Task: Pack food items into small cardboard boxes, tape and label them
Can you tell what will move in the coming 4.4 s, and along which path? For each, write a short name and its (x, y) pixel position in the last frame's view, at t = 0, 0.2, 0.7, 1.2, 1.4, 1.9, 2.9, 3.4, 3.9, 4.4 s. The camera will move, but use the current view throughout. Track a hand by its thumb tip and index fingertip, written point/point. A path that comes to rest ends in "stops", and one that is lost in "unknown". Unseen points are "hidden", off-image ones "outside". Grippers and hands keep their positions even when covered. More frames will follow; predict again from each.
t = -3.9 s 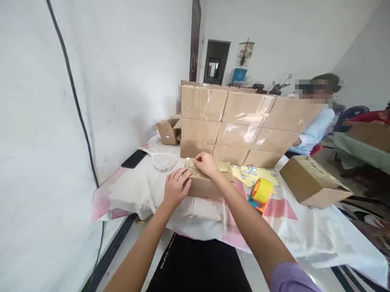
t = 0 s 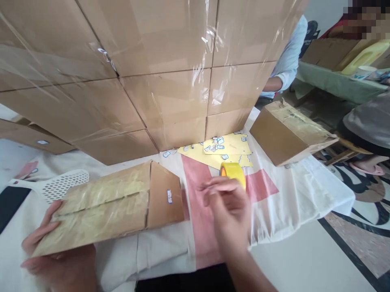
taped cardboard box: (113, 207) (113, 205) (118, 204) (119, 207) (123, 202) (124, 203) (123, 204) (123, 204) (122, 207) (113, 216)
small blue and white label: hidden (177, 195) (177, 196) (177, 196) (177, 195) (177, 196) (178, 198) (177, 197) (176, 201) (172, 202)
left hand: (39, 254)/(62, 216) (36, 259)/(61, 228) (49, 253)/(73, 224) (53, 254)/(74, 227) (58, 252)/(75, 228) (63, 248)/(75, 232) (66, 249)/(76, 234) (67, 249)/(76, 234) (61, 252)/(74, 232) (38, 259)/(56, 232)
right hand: (212, 186)/(216, 189) (183, 198)/(186, 197) (183, 200)/(182, 202) (182, 201)/(184, 202) (181, 201)/(183, 202) (181, 201)/(182, 202) (185, 203)/(184, 203) (184, 203)/(183, 202) (185, 212)/(174, 207) (171, 234)/(182, 196)

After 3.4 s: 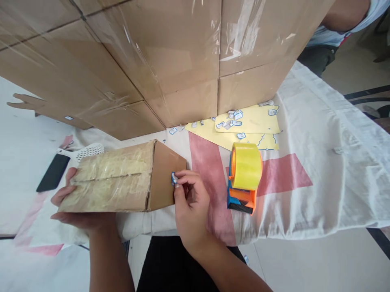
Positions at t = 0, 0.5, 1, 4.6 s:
taped cardboard box: (122, 178) (120, 182) (110, 189) hidden
cardboard box with notched flaps: (52, 112) (52, 112) (52, 112) (116, 199)
left hand: (59, 215)/(80, 200) (56, 216)/(78, 198) (51, 216)/(67, 195) (52, 238)/(59, 232)
right hand: (180, 185)/(177, 185) (181, 195)/(167, 189) (170, 211)/(179, 177) unknown

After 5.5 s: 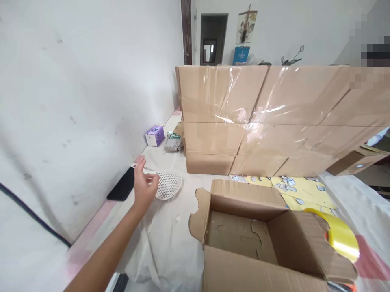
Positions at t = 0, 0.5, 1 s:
cardboard box with notched flaps: (259, 243) (259, 243) (229, 243)
purple packet: (154, 135) (157, 136) (157, 146)
left hand: (156, 177)/(146, 161) (163, 143)/(155, 136) (154, 140)/(145, 132)

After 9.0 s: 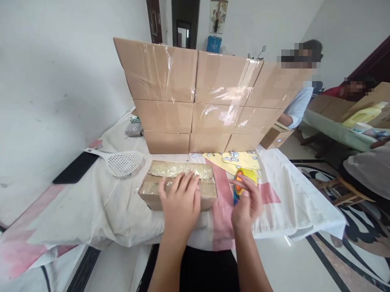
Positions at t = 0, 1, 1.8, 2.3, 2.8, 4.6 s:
tape dispenser with yellow tape roll: (245, 182) (242, 198) (248, 194) (246, 196) (246, 197) (259, 209)
left hand: (191, 187)/(197, 175) (247, 211)/(239, 201) (253, 221)/(244, 223) (255, 231)/(240, 223) (252, 232)/(238, 225) (257, 253)/(239, 246)
right hand: (245, 190)/(241, 180) (254, 190)/(242, 194) (273, 192)/(256, 196) (269, 189)/(255, 190) (256, 189)/(253, 197) (283, 210)/(271, 205)

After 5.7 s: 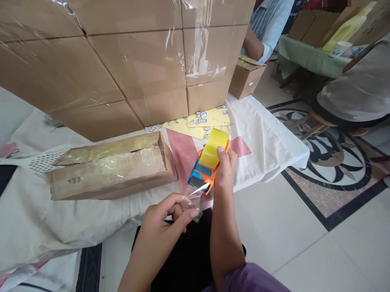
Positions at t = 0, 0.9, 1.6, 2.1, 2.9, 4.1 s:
left hand: (194, 207)/(191, 209) (191, 214)/(188, 201) (194, 204)/(193, 204) (183, 207)/(190, 201) (203, 214)/(205, 193) (193, 199)/(187, 203)

